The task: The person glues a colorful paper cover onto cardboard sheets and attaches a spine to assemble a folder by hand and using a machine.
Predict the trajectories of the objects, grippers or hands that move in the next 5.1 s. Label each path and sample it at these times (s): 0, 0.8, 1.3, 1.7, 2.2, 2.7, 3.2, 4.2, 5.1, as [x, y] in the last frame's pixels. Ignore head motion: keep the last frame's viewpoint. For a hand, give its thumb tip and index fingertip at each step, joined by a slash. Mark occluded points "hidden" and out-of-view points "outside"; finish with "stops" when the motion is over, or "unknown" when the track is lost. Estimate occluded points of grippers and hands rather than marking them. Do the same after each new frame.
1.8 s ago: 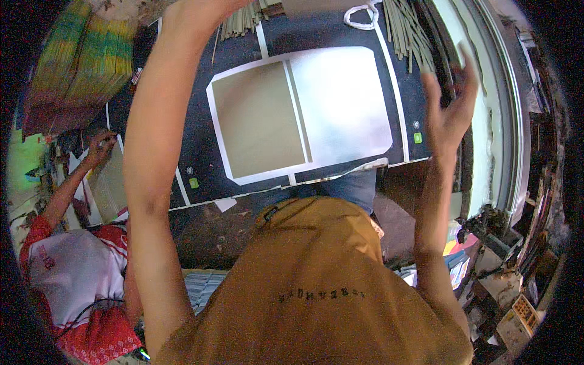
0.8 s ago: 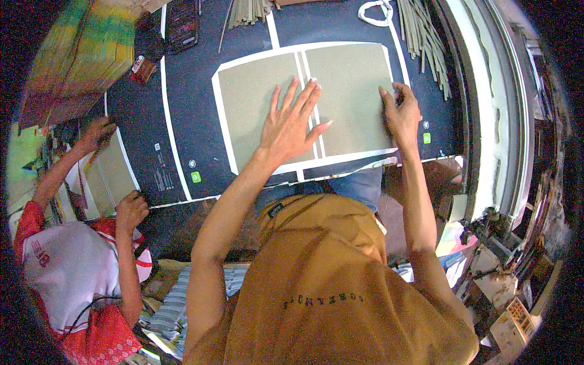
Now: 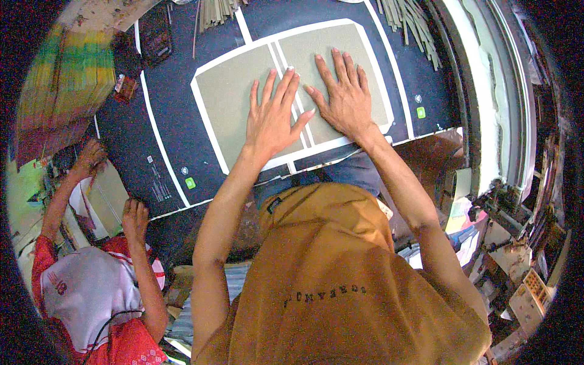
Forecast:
right hand: [310, 88]/[319, 56] [307, 90]/[318, 57] [323, 105]/[306, 49] [336, 114]/[287, 53] [335, 111]/[286, 53] [322, 106]/[286, 59] [308, 48]/[298, 31] [333, 47]/[340, 29] [308, 56]/[320, 27]

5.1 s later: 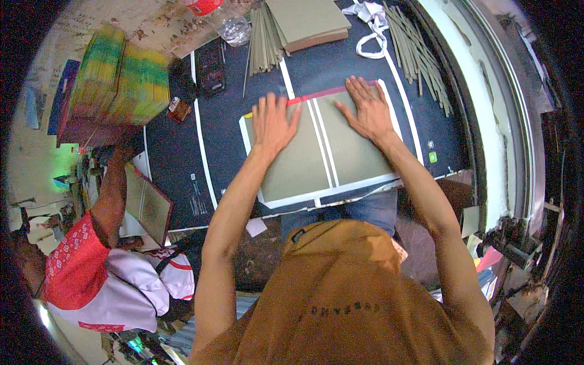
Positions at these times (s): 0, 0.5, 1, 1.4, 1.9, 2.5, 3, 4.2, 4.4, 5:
paper cover with attached board and spine: [321, 145] [323, 147] [321, 146] [325, 147] [322, 146] [325, 146] [325, 165] [226, 178] stops
grey cardboard sheet: [358, 135] [358, 135] [358, 135] [358, 135] [358, 135] [358, 135] [359, 145] [249, 176] stops
colorful paper cover: hidden hidden hidden hidden hidden hidden hidden [471, 253] [473, 262] [549, 106]
left hand: [300, 112]/[286, 92] [293, 129]/[267, 109] [289, 125]/[266, 107] [331, 117]/[308, 89] [283, 128]/[254, 114] [276, 128]/[254, 117] [241, 224]/[266, 221] [155, 182]/[148, 184] [180, 180]/[166, 168] [247, 211]/[238, 188]
right hand: [338, 106]/[349, 80] [333, 107]/[352, 76] [345, 106]/[356, 81] [355, 104]/[361, 86] [346, 102]/[357, 84] [271, 92]/[278, 75] [253, 134]/[266, 121] [458, 248]/[468, 245] [491, 262]/[491, 262] [557, 133]/[557, 126]

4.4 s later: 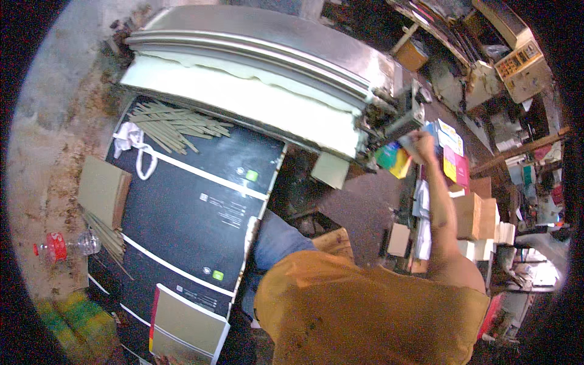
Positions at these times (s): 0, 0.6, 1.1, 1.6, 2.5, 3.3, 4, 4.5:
colorful paper cover: [398, 155] outside [281, 21] [276, 33] [234, 92] [130, 243] [181, 261] [181, 261]
grey cardboard sheet: hidden [97, 188] [97, 188] [97, 188] [97, 188] [97, 188] [98, 191] [123, 235]
left hand: [168, 357]/[155, 358] [198, 343]/[181, 337] [190, 305]/[170, 289] [237, 65]/[231, 71] [200, 125]/[210, 133] [164, 332]/[157, 332] [113, 212]/[97, 210] [95, 275]/[91, 269]
right hand: [410, 134]/[411, 135] outside [259, 27]/[261, 10] [266, 44]/[253, 29] [179, 56]/[158, 65] [192, 170]/[174, 176] [253, 207]/[224, 198] [154, 209]/[135, 180]

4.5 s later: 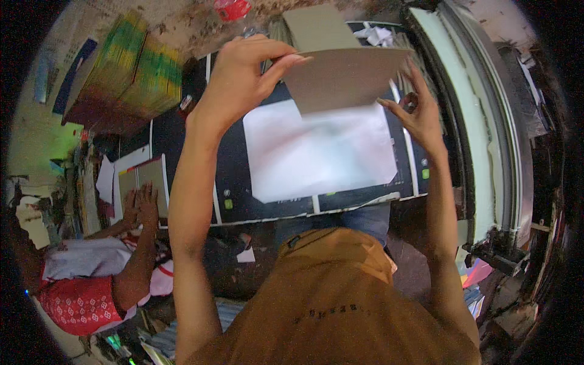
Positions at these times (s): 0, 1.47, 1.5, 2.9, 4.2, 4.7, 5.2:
grey cardboard sheet: [345, 79] [290, 147] stops
thin cardboard spine strip: hidden hidden hidden hidden [339, 155] [328, 142] [327, 145]
left hand: [300, 59]/[296, 52] [264, 160]/[255, 157] [264, 160]/[255, 157] unknown
right hand: [391, 107]/[404, 79] [315, 153]/[327, 139] [315, 153]/[326, 140] [372, 170]/[376, 134] [347, 173]/[346, 179] [330, 154]/[331, 165] [336, 183]/[336, 188]

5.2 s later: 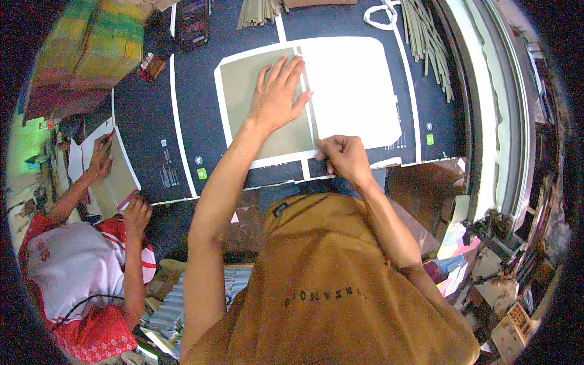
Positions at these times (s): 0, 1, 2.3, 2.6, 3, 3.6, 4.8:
grey cardboard sheet: hidden hidden [380, 65] [414, 82] [403, 85] [353, 91] [346, 93]
left hand: [309, 93]/[302, 62] [309, 93]/[302, 62] outside [324, 121]/[310, 73] [322, 127]/[308, 78] [328, 119]/[314, 78] [325, 118]/[312, 78]
right hand: [322, 144]/[321, 150] [321, 170]/[321, 158] [436, 62]/[441, 50] [446, 85]/[446, 83] [433, 84]/[435, 81] [380, 74]/[393, 72] [330, 98]/[346, 68]

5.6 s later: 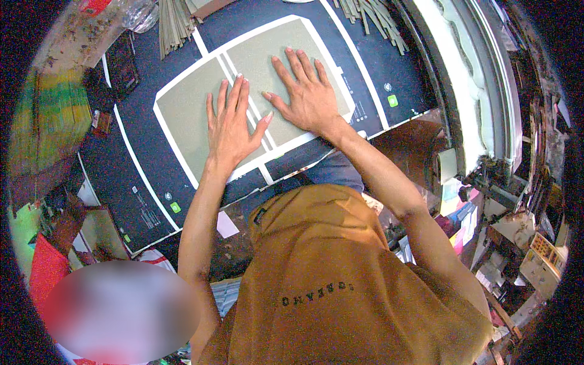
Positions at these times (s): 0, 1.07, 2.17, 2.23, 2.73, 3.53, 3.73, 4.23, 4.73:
right hand: [268, 96]/[277, 58] [296, 118]/[240, 65] [292, 115]/[239, 65] [292, 116]/[239, 65] [276, 123]/[232, 64] [288, 122]/[238, 63] [299, 110]/[251, 44] [310, 112]/[258, 49] [310, 108]/[257, 47]

